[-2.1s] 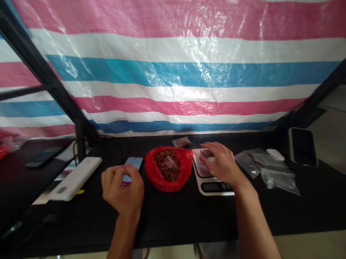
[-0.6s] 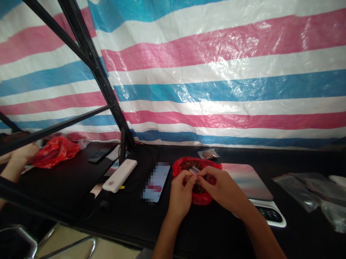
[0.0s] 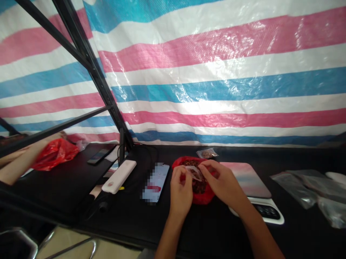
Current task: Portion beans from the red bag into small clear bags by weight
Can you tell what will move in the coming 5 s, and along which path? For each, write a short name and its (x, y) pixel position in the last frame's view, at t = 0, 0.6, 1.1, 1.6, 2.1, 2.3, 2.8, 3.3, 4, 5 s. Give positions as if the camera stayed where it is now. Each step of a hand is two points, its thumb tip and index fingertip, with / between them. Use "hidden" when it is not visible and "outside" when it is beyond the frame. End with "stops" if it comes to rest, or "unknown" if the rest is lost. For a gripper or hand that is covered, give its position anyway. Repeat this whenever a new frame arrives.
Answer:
small clear zip bag of beans: (195, 173) (199, 173) (203, 171) (206, 166) (201, 168) (201, 167) (241, 177) (245, 180) (245, 177) (207, 174)
left hand: (191, 170)/(190, 177) (180, 169)/(182, 180) (181, 171)/(184, 181) (191, 174)/(195, 181) (192, 169)/(197, 162) (193, 168)/(198, 163) (187, 168)/(194, 170) (186, 167)/(193, 171) (183, 168)/(189, 171) (176, 168)/(183, 172)
right hand: (201, 167)/(198, 168) (200, 174)/(198, 160) (203, 173)/(201, 164) (207, 167)/(205, 162) (202, 170)/(195, 162) (203, 167)/(199, 157) (243, 167)/(236, 161) (258, 161)/(251, 161) (240, 173)/(239, 163) (206, 176)/(198, 167)

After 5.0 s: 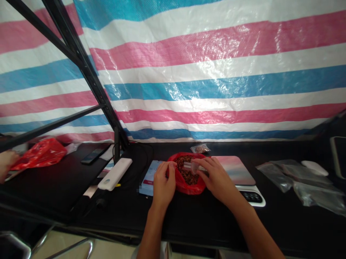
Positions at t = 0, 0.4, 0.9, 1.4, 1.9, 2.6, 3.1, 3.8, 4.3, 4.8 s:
small clear zip bag of beans: (199, 167) (224, 158) (230, 168) (230, 168) (230, 164) (203, 164) (201, 167) (230, 163) (231, 167) (231, 167)
left hand: (171, 163)/(177, 166) (168, 164)/(174, 167) (171, 164)/(176, 167) (177, 165)/(182, 167) (181, 165)/(187, 167) (178, 164)/(183, 166) stops
right hand: (199, 169)/(191, 161) (220, 161)/(219, 151) (236, 159)/(234, 153) (232, 161)/(230, 155) (228, 163)/(227, 156) (203, 166)/(197, 157) (202, 169)/(193, 162) (227, 163)/(226, 156) (239, 155)/(236, 153) (246, 153)/(241, 152)

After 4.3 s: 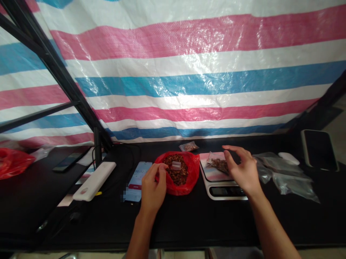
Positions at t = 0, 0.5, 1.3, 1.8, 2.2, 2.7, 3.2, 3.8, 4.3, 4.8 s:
small clear zip bag of beans: (217, 164) (217, 164) (204, 158) (188, 169) (214, 158) (217, 163) (217, 163) (218, 161) (192, 164) (190, 165)
right hand: (226, 152)/(223, 149) (232, 150)/(228, 148) (203, 161)/(199, 153) (190, 172)/(179, 163) (210, 159)/(207, 152) (227, 152)/(224, 147) (219, 154)/(218, 150) (213, 162)/(213, 154) (194, 165)/(187, 161) (193, 167)/(184, 161)

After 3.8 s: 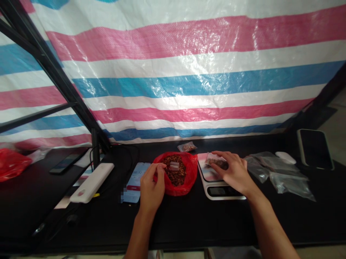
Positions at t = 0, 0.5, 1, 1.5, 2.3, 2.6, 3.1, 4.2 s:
small clear zip bag of beans: (216, 161) (189, 164) (188, 165) (203, 157) (217, 164) (217, 164) (217, 164) (210, 160)
left hand: (161, 165)/(166, 167) (161, 165)/(167, 167) (159, 165)/(165, 168) (158, 166)/(164, 167) (161, 165)/(167, 167) (161, 165)/(166, 167) (191, 170)/(197, 174) (207, 168)/(209, 159)
right hand: (211, 162)/(211, 154) (191, 165)/(184, 161) (191, 167)/(182, 161) (202, 160)/(198, 154) (229, 154)/(224, 150) (229, 155)/(224, 150) (225, 156)/(220, 151) (217, 158)/(207, 153)

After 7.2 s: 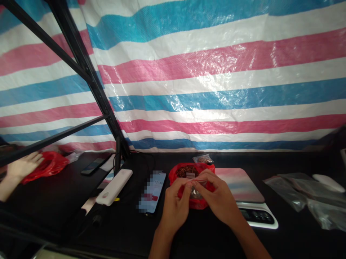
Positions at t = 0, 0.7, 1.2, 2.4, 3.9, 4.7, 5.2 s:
small clear zip bag of beans: (195, 189) (187, 196) hidden (222, 161) stops
small clear plastic scoop: hidden hidden hidden (196, 188) (204, 163) (197, 184) (193, 184)
left hand: (190, 183)/(196, 183) (180, 185)/(187, 189) (165, 179)/(171, 181) (190, 189)/(186, 179) (175, 189)/(174, 185) (181, 190)/(182, 186) (182, 187)/(180, 183)
right hand: (193, 180)/(193, 185) (187, 187)/(189, 192) (222, 153)/(222, 154) (187, 190)/(181, 193) (214, 168)/(201, 158) (204, 188)/(195, 179) (196, 185)/(188, 178)

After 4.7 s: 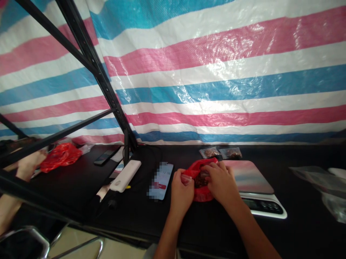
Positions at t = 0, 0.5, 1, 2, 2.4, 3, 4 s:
small clear zip bag: (187, 179) (183, 177) (181, 177) (190, 177) (192, 180) (199, 182) (192, 188)
small clear plastic scoop: (204, 175) (200, 175) (199, 174) (199, 173) (198, 176) (200, 172) (205, 183)
left hand: (189, 180)/(190, 176) (190, 177)/(187, 173) (191, 176)/(188, 172) (193, 179)/(188, 166) (199, 183)/(190, 165) (204, 182)/(201, 166) (198, 192)/(195, 183)
right hand: (211, 178)/(202, 170) (203, 176)/(196, 170) (201, 175)/(194, 169) (202, 173)/(192, 169) (204, 175)/(191, 172) (210, 175)/(197, 178) (216, 189)/(201, 178)

